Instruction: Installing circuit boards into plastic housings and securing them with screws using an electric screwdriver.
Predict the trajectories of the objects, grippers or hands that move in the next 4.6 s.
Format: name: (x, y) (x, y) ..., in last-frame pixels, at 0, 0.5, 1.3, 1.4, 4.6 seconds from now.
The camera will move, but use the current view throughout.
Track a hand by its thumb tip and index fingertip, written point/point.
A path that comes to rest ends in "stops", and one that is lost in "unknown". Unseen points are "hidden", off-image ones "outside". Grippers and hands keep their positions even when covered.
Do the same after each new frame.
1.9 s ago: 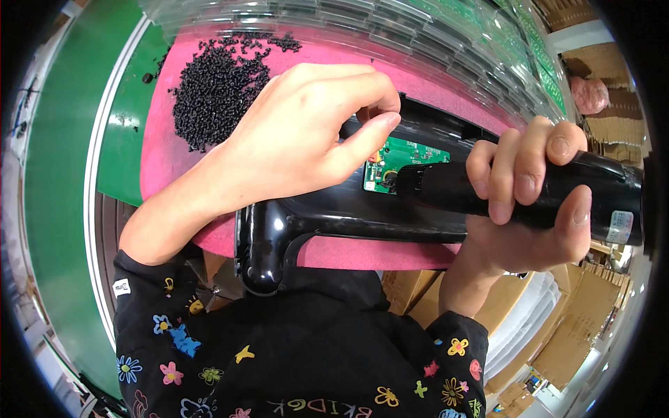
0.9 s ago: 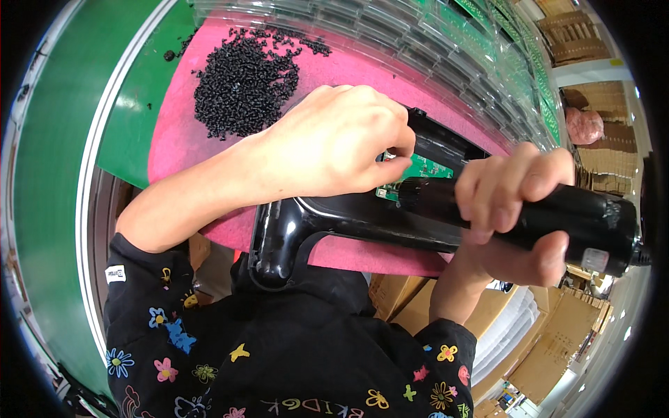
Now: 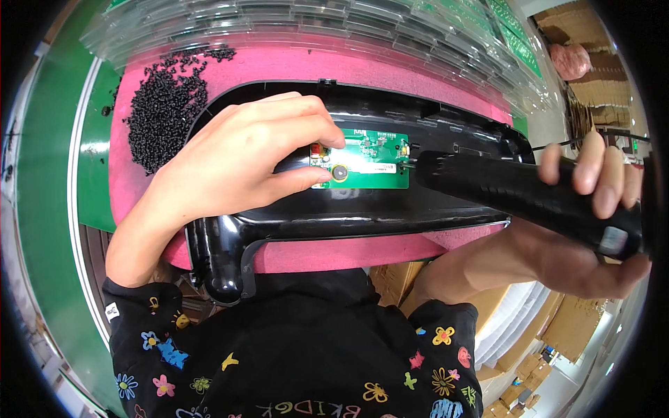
black electric screwdriver: (523, 191) (521, 201) (520, 180) (521, 179) (468, 85)
left hand: (308, 177)/(331, 140) (305, 175)/(328, 144) (314, 165)/(324, 140) (313, 163)/(324, 137) (72, 207)/(59, 164)
right hand: (637, 274)/(625, 196) (633, 274)/(618, 212) unknown

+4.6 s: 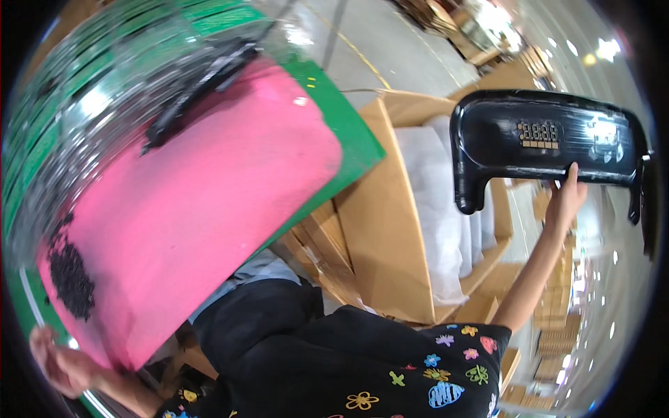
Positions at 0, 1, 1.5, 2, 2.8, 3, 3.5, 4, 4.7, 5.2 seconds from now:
black plastic housing: (549, 138) (211, 205) (177, 219) (181, 227) stops
green circuit board: hidden (128, 49) (72, 66) (86, 191) (159, 233) (154, 222) (155, 221) (153, 222) (151, 225) (147, 231)
left hand: (58, 354)/(40, 334) (134, 222)/(124, 210) (110, 225)/(93, 202) (93, 226)/(56, 188) (160, 279)/(135, 230) (159, 267)/(130, 219) (159, 266)/(131, 220) (160, 269)/(131, 221) (160, 265)/(129, 220) (78, 223)/(67, 212)
right hand: (572, 166)/(568, 165) (116, 101)/(106, 78) (98, 74)/(79, 59) (121, 141)/(89, 125) (224, 232)/(191, 179) (219, 215)/(184, 172) (221, 213)/(185, 172) (220, 214)/(185, 174) (225, 210)/(185, 169) (276, 64)/(281, 29)

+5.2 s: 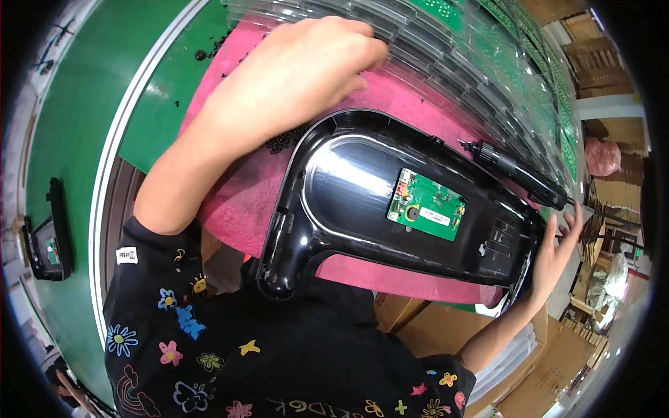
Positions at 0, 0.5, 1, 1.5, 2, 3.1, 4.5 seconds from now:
black electric screwdriver: (520, 173) (537, 152) (544, 210) (522, 237) (514, 244) (521, 252) (544, 226)
small black screws: hidden hidden hidden (415, 180) (409, 187) (424, 192) hidden
left hand: (363, 85)/(369, 63) (313, 71)/(318, 66) (413, 158)/(420, 145) (405, 182)/(412, 172) (394, 186)/(405, 176) (415, 189)/(431, 178) (371, 183)/(403, 187)
right hand: (551, 214)/(572, 199) (568, 169)/(590, 165) (605, 256)/(609, 207) (575, 302)/(595, 242) (555, 316)/(589, 257) (569, 325)/(595, 277) (585, 238)/(567, 200)

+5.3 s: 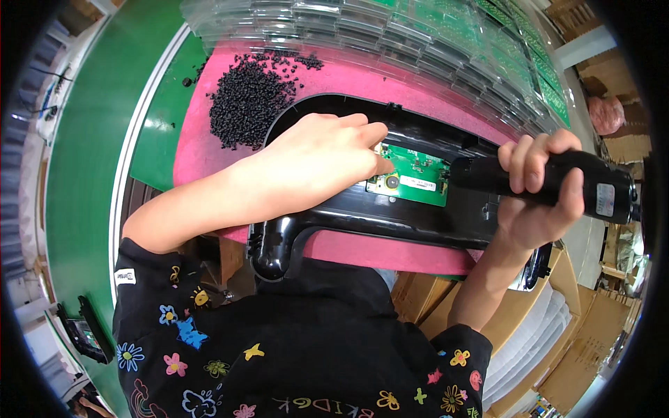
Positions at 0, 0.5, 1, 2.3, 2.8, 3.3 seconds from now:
black electric screwdriver: (533, 178) (539, 172) (533, 172) (514, 185) (514, 180) (512, 179)
small black screws: hidden hidden hidden (419, 174) (417, 162) (417, 159)
left hand: (350, 166)/(389, 160) (405, 288)/(442, 272) (416, 286)/(442, 275) (407, 180)/(421, 157) (398, 169)/(411, 143) (398, 168)/(404, 144)
right hand: (581, 179)/(555, 139) (604, 163)/(583, 139) (599, 160)/(578, 141) (604, 206)/(587, 170) (599, 194)/(580, 160) (595, 190)/(577, 156)

